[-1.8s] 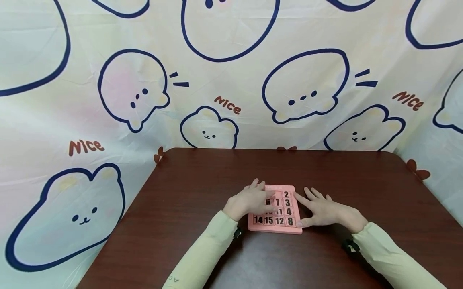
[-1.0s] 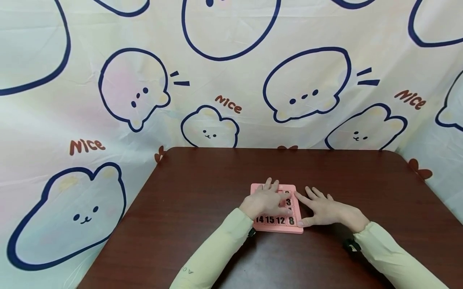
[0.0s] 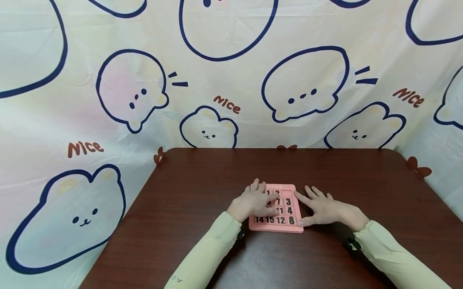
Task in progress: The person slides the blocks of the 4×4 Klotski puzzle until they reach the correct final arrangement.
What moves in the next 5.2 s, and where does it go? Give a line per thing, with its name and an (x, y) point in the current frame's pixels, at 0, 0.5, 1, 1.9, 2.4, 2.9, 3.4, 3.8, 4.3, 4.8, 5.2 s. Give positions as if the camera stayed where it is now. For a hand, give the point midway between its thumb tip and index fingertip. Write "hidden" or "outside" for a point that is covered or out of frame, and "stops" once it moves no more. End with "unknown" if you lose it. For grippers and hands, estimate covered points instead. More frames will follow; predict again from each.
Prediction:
pink number 3 tile: (289, 202) (288, 202) (288, 199) (287, 193) stops
pink number 4 tile: (289, 210) (289, 210) (289, 210) (289, 210) (290, 210) (290, 209) (288, 202) stops
pink number 8 tile: (291, 220) (291, 220) (291, 220) (291, 220) (291, 220) (291, 220) (291, 220) (291, 220) (291, 220) (291, 219) (290, 210)
left hand: (275, 203) (284, 212) (283, 210) (282, 205) (286, 221) (287, 223) (285, 215) (284, 217) (281, 229) (286, 233) (285, 224)

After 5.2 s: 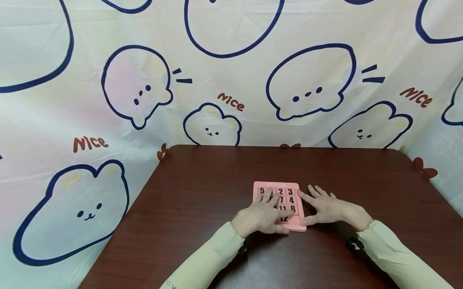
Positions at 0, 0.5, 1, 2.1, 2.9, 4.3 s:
pink number 12 tile: (284, 218) (284, 218) (284, 218) (284, 218) (294, 219) (295, 219)
left hand: (287, 223) (283, 223) (274, 234) (280, 235) (292, 234) (268, 233)

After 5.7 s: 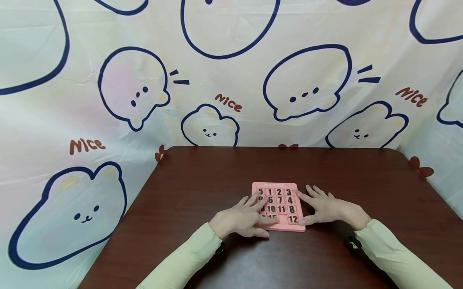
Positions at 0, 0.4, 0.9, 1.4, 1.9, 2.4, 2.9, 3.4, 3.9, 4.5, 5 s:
pink number 14 tile: hidden hidden hidden (261, 219) (261, 219) (271, 218) stops

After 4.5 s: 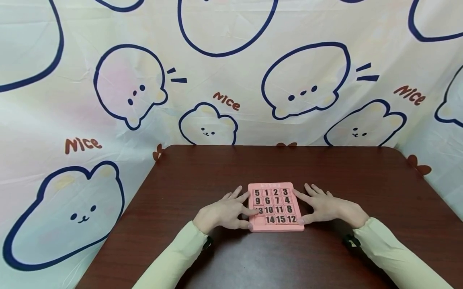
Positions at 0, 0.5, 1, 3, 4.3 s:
pink number 9 tile: (258, 201) (258, 201) (258, 201) (258, 206) (258, 210)
left hand: (252, 220) (252, 219) (252, 222) (254, 216) (252, 207)

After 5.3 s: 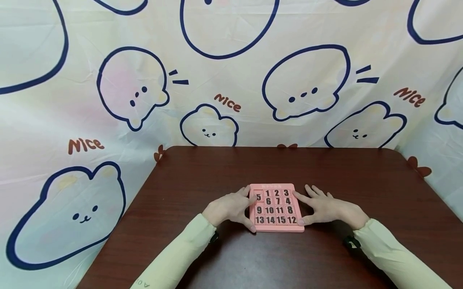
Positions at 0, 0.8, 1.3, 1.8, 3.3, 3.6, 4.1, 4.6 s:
pink number 1 tile: (268, 193) (268, 193) (268, 193) hidden (258, 193) hidden hidden hidden
left hand: (253, 214) (258, 200) (268, 199) unknown

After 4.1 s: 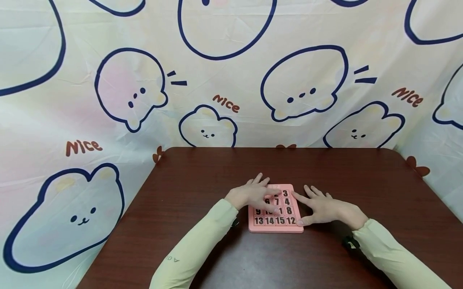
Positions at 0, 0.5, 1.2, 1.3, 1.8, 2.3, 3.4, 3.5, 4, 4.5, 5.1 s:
pink number 2 tile: (276, 193) (274, 194) (266, 193) (266, 193) (266, 194) (266, 194) (266, 194) (266, 194) hidden hidden hidden
pink number 3 tile: (285, 193) (285, 193) (285, 193) (285, 193) (285, 193) (285, 193) (278, 193) stops
left hand: (276, 201) (272, 201) (264, 201) unknown

